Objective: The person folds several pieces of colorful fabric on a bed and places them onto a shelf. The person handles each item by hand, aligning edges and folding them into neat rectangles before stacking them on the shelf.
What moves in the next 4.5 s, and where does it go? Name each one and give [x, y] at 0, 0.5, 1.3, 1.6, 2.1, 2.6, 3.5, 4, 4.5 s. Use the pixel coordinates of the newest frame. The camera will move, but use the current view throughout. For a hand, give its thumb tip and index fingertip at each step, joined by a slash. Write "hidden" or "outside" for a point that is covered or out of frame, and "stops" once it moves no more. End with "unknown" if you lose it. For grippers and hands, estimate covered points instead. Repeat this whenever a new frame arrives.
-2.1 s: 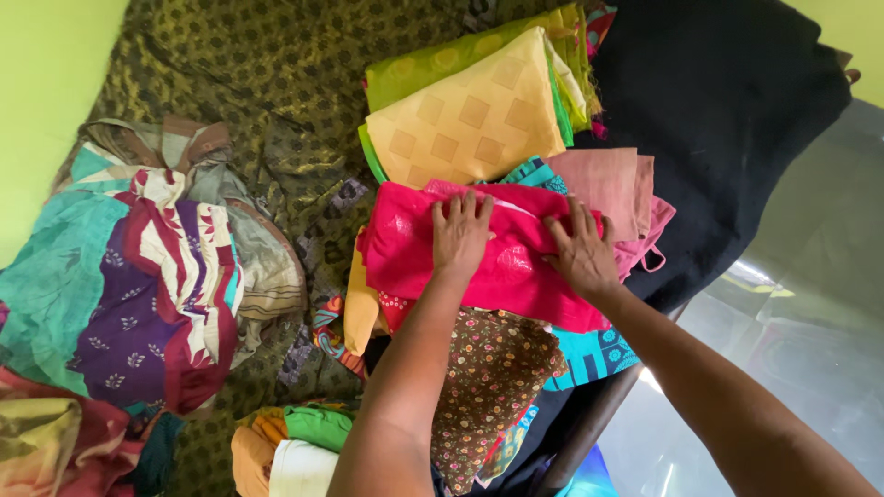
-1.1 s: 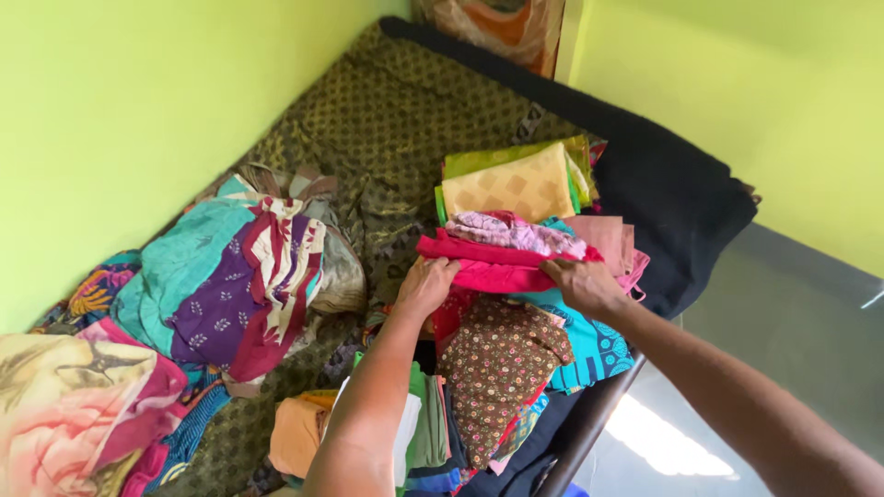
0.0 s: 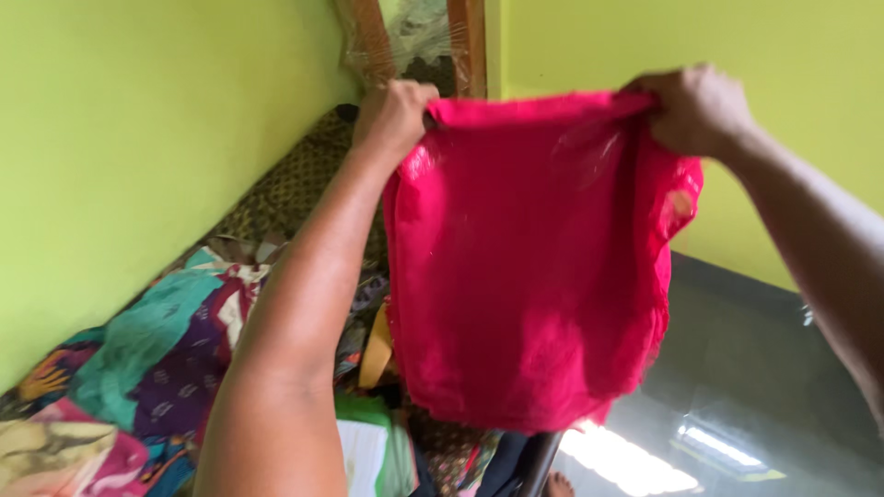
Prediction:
bright pink sari with shiny motifs: [532, 262] [584, 165] [571, 268] [574, 297] [564, 305] [564, 305] [564, 305] [566, 290] [565, 293]
left hand: [410, 96]/[437, 93] [484, 76]/[494, 74] [483, 296]/[484, 299] [476, 350]/[476, 350] [482, 351]/[484, 355] [520, 267]/[524, 268] [555, 244]/[564, 242] [558, 216]/[565, 203] [558, 213]/[565, 203]
right hand: [658, 113]/[626, 90] [688, 88]/[665, 72] [603, 325]/[592, 311] [585, 391]/[577, 383] [593, 391]/[579, 386] [604, 288]/[601, 277] [628, 247]/[629, 242] [610, 236]/[620, 203] [612, 236]/[620, 214]

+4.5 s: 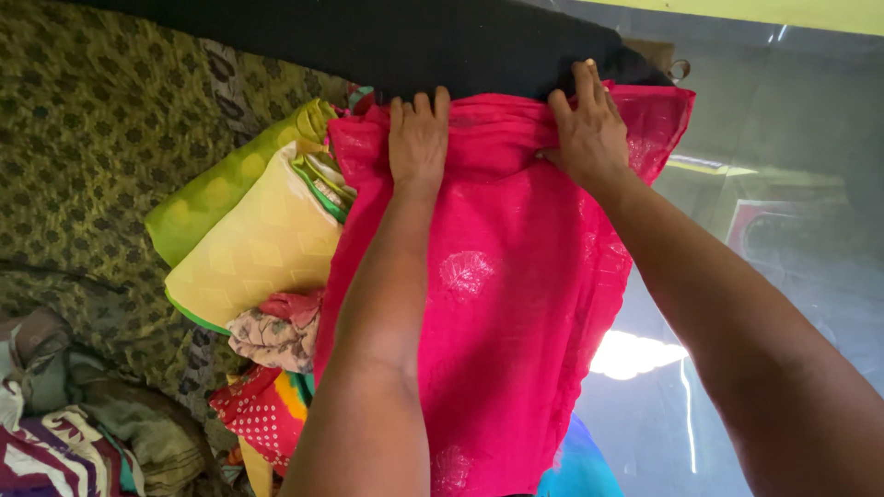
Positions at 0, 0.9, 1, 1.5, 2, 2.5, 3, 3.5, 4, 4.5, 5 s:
bright pink sari with shiny motifs: [483, 290] [492, 310] [489, 323] [489, 322] [481, 325] [477, 357] [460, 356] [454, 358] [456, 349] [464, 349] outside
light pink floral blouse: [276, 333] [276, 333] [276, 333] [276, 333] [276, 333] [276, 333] [276, 333] [276, 333] [284, 325] [174, 353] outside
left hand: [430, 124]/[435, 92] [442, 224]/[445, 219] [439, 257]/[445, 250] [443, 359]/[439, 333] [423, 303]/[426, 269] [359, 336]/[378, 323] [350, 373]/[364, 352] [281, 390]/[270, 356] [315, 340]/[311, 315] [156, 394]/[100, 375] outside
right hand: [543, 158]/[554, 104] [574, 213]/[556, 183] [568, 245]/[554, 220] [530, 363]/[537, 322] [565, 272]/[556, 240] [576, 348]/[558, 328] [526, 342]/[514, 325] [408, 391]/[392, 336] [413, 366]/[382, 329] [432, 370]/[394, 332] outside

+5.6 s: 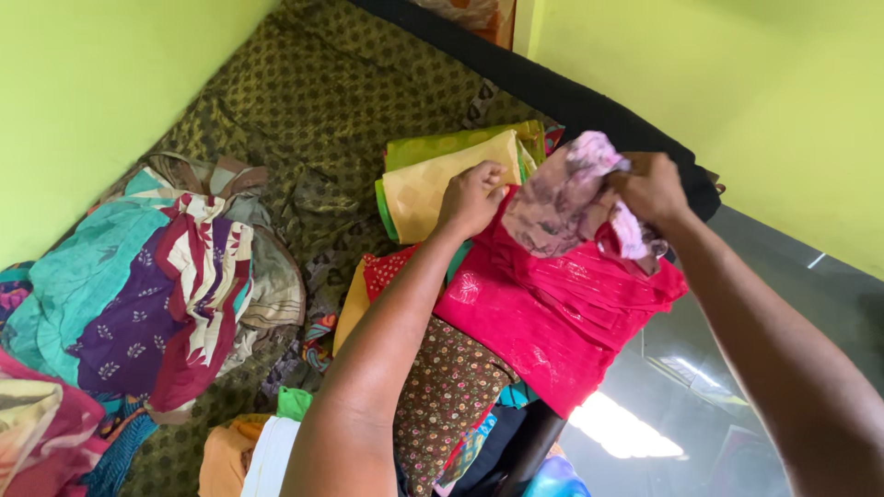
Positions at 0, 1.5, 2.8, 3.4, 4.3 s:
bright pink sari with shiny motifs: [555, 306] [591, 280] [452, 212] [428, 161] [450, 242]
light pink floral blouse: [577, 197] [615, 162] stops
left hand: [506, 190]/[501, 170] [520, 253]/[518, 250] outside outside [376, 309]/[371, 301]
right hand: [612, 177]/[614, 164] [534, 309]/[547, 267] [617, 60]/[614, 13] [506, 1]/outside [544, 274]/[530, 264]

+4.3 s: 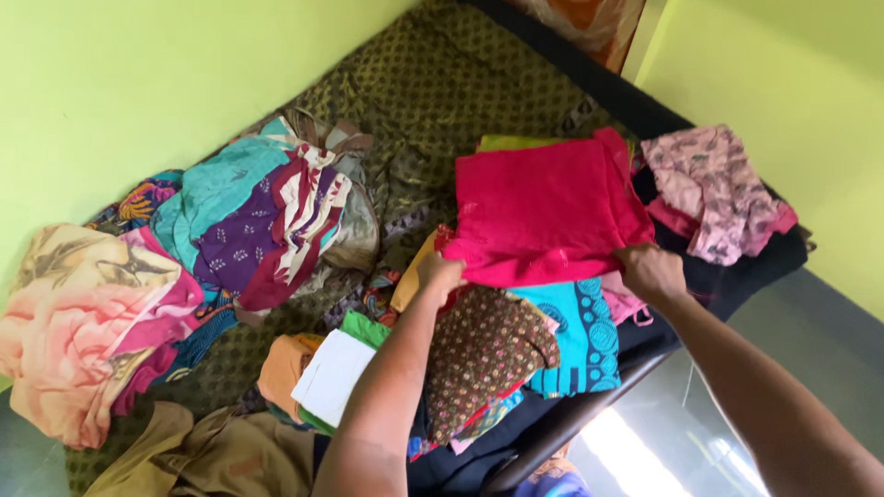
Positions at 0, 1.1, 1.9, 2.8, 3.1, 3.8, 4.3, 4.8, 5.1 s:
bright pink sari with shiny motifs: [548, 210] [551, 255] [547, 259] [551, 255] [547, 259] [551, 277] [546, 288] [546, 296] [546, 289]
left hand: [464, 262]/[461, 256] [481, 263]/[480, 260] [515, 181]/[504, 156] [520, 182]/[514, 161] [516, 176]/[529, 168] [505, 219]/[516, 208] [503, 259]/[502, 255] [489, 234]/[486, 235] [469, 224]/[474, 212]
right hand: [624, 263]/[612, 253] [585, 267]/[579, 255] [567, 184]/[570, 140] [571, 176]/[574, 135] [550, 180]/[538, 147] [594, 216]/[582, 202] [602, 256]/[598, 242] [592, 233]/[589, 224] [627, 215]/[623, 206]

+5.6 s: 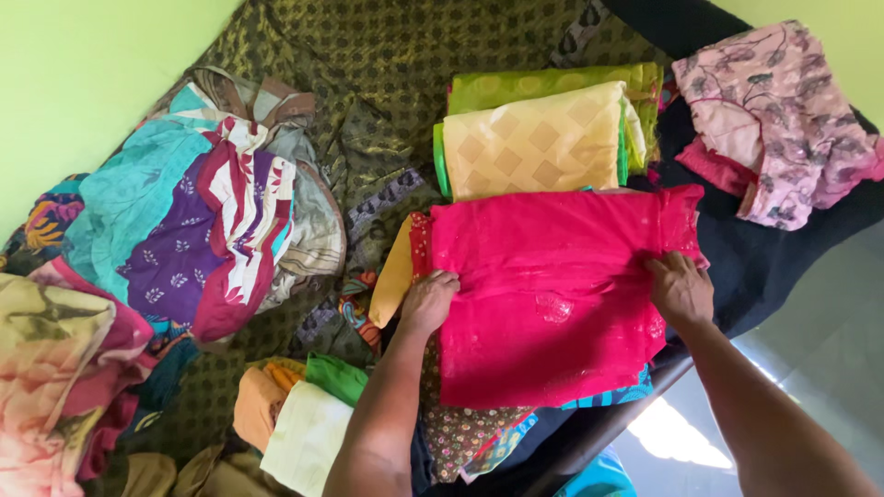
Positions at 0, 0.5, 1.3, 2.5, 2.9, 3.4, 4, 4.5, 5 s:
light pink floral blouse: [773, 121] [773, 121] [773, 121] [773, 121] [776, 122] [788, 129] [735, 77] [597, 87] [585, 136]
left hand: [443, 292]/[457, 284] [478, 268]/[468, 259] [448, 272]/[466, 253] [731, 172]/[722, 142] [745, 111]/[698, 98] [806, 114]/[768, 111] [778, 67]/[757, 64] [658, 72]/[656, 68] [481, 80]/[500, 88]
right hand: [659, 276]/[646, 264] [643, 259]/[638, 227] [676, 271]/[673, 239] [801, 192]/[826, 149] [778, 186]/[795, 146] [779, 192]/[789, 155] [691, 211]/[783, 157] [585, 285]/[709, 235] [702, 201]/[743, 163]

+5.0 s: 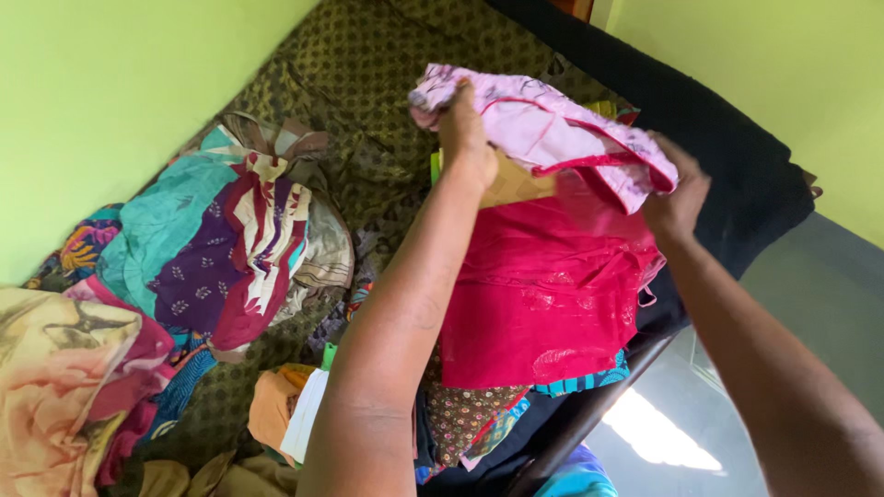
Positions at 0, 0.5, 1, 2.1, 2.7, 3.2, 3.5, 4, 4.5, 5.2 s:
light pink floral blouse: [546, 135] [539, 243] [548, 244] [548, 246] [524, 232] [514, 229] [526, 214] [532, 218] [549, 225] [549, 225]
left hand: [464, 80]/[478, 89] [467, 272]/[446, 266] [543, 256]/[549, 253] [560, 320]/[581, 297] [533, 277]/[542, 273] [489, 242]/[491, 237] [487, 250]/[489, 245] [492, 269]/[489, 244] [507, 346]/[515, 305] [486, 340]/[492, 326]
right hand: [631, 168]/[654, 137] [619, 290]/[595, 263] [621, 244]/[624, 244] [628, 225]/[637, 224] [568, 249]/[566, 243] [563, 224]/[566, 211] [564, 185]/[564, 177] [544, 229]/[550, 201] [547, 297]/[546, 262] [520, 358]/[513, 321]

